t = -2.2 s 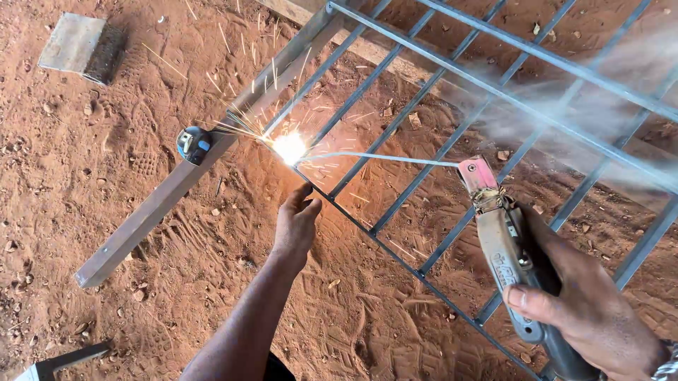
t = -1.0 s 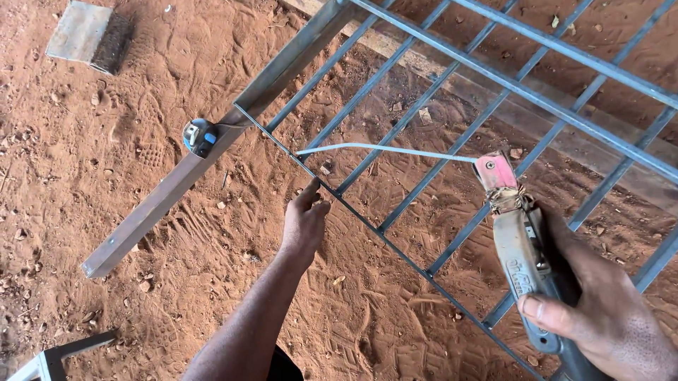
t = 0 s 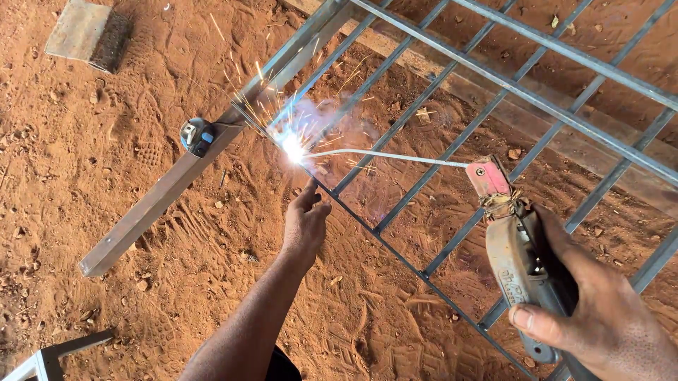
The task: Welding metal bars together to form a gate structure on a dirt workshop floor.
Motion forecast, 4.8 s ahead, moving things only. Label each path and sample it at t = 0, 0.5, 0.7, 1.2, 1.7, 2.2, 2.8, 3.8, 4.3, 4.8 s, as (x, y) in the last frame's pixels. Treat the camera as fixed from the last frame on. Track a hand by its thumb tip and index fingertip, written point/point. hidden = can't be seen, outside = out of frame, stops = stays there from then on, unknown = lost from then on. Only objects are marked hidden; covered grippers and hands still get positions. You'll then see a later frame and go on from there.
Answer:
welding electrode holder with pink jaw and rod: (528, 267) (520, 270) (518, 270) (530, 266) (454, 198) (450, 207) (456, 204) (450, 206) stops
left hand: (327, 207)/(313, 178) (324, 207)/(310, 177) (323, 209)/(309, 178) (324, 212)/(308, 177) (339, 218)/(320, 187) (335, 220)/(318, 186) (325, 216)/(321, 187) (337, 218)/(331, 191) (343, 223)/(324, 186) (344, 224)/(326, 181)
right hand: (516, 306)/(538, 221) (509, 313)/(540, 224) (508, 312)/(545, 223) (517, 310)/(544, 220) (448, 214)/(443, 179) (440, 231)/(444, 176) (449, 228)/(449, 172) (440, 229)/(440, 181) (443, 230)/(444, 179) (440, 235)/(440, 186)

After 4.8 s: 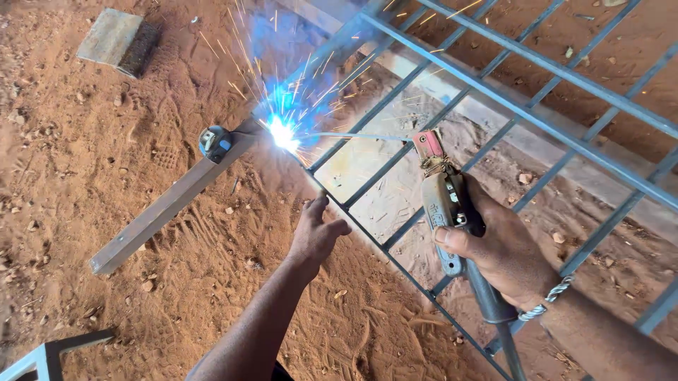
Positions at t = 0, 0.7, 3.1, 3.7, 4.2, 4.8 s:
welding electrode holder with pink jaw and rod: (452, 212) hidden hidden outside outside outside
left hand: (347, 228)/(329, 186) (498, 249)/(485, 193) (607, 184)/(623, 147) (620, 180)/(628, 139) (630, 178)/(639, 137) (626, 178)/(636, 137)

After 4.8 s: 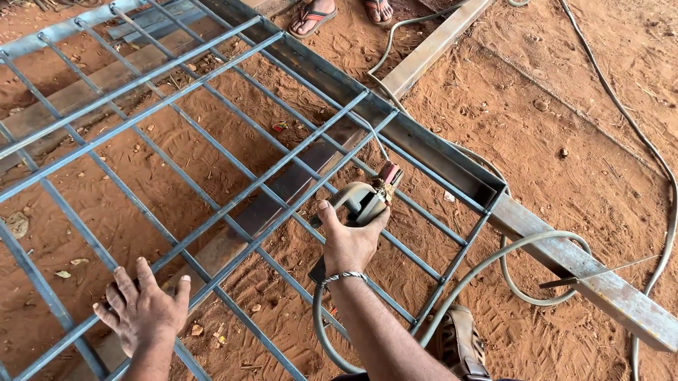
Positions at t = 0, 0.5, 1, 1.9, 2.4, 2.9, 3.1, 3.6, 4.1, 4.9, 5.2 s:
welding electrode holder with pink jaw and rod: (358, 210) (354, 211) (353, 211) (351, 213) (398, 241) (392, 240) (388, 239) (387, 239) (384, 240) (365, 245) (351, 247)
right hand: (321, 205)/(383, 201) (318, 208)/(379, 199) (315, 209)/(380, 204) (310, 210)/(368, 199) (366, 234)/(409, 227) (358, 239)/(401, 231) (354, 239)/(403, 230) (349, 243)/(405, 232) (342, 243)/(406, 229) (324, 254)/(387, 230) (313, 258)/(380, 231)

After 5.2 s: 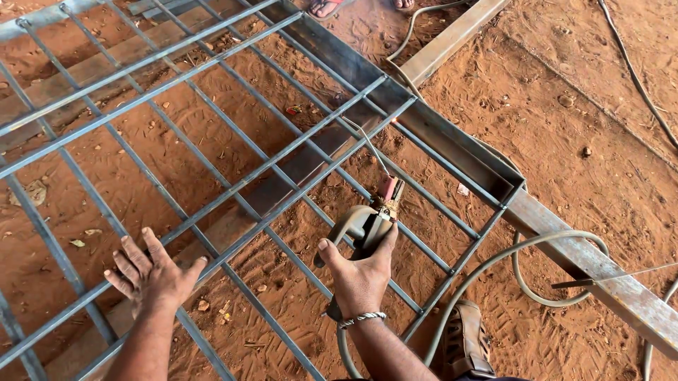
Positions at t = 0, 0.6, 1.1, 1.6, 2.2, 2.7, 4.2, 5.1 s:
welding electrode holder with pink jaw and rod: (363, 235) (363, 231) (364, 231) (364, 231) (411, 265) (405, 269) (400, 266) (402, 330)
right hand: (324, 243)/(394, 220) (322, 242)/(394, 217) (321, 242)/(395, 218) (321, 242)/(393, 218) (371, 272)/(428, 246) (364, 282)/(435, 258) (359, 280)/(429, 251) (358, 357)/(422, 296)

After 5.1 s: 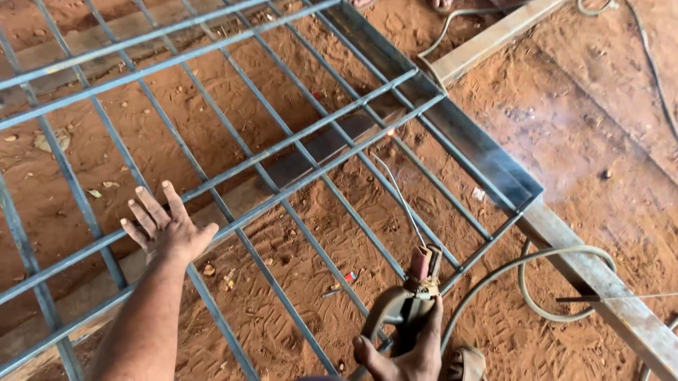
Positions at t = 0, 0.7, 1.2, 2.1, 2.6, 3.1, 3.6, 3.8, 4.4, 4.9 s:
welding electrode holder with pink jaw and rod: (408, 317) (398, 299) (391, 298) (387, 299) (414, 300) (367, 232) (366, 229) (364, 229) (359, 230) (356, 229)
right hand: (362, 338)/(432, 287) (352, 320)/(423, 276) (344, 321)/(418, 278) (337, 323)/(420, 281) (361, 322)/(426, 265) (332, 242)/(383, 215) (326, 238)/(385, 213) (324, 240)/(385, 214) (317, 238)/(388, 219) (314, 238)/(382, 214)

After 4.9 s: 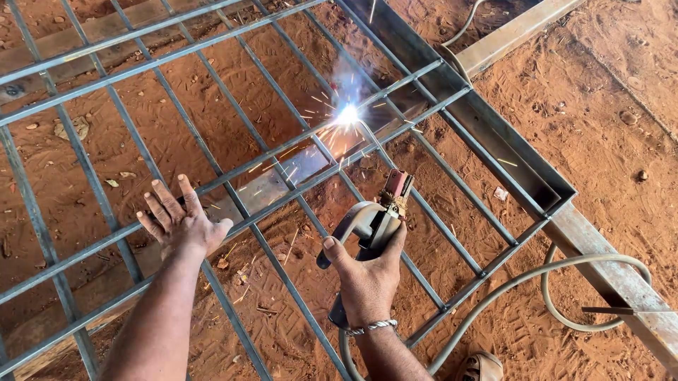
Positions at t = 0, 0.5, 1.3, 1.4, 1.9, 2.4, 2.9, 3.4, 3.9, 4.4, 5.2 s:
welding electrode holder with pink jaw and rod: (371, 233) (374, 233) (411, 332) (409, 333) (401, 330) (396, 333) (394, 332) (410, 318) (366, 263) (361, 263) (355, 262)
right hand: (327, 242)/(399, 217) (329, 243)/(401, 217) (364, 367)/(443, 310) (362, 370)/(435, 303) (353, 367)/(432, 301) (348, 369)/(423, 296) (345, 368)/(423, 295) (361, 353)/(428, 269) (314, 290)/(389, 231) (311, 289)/(392, 239) (306, 292)/(387, 239)

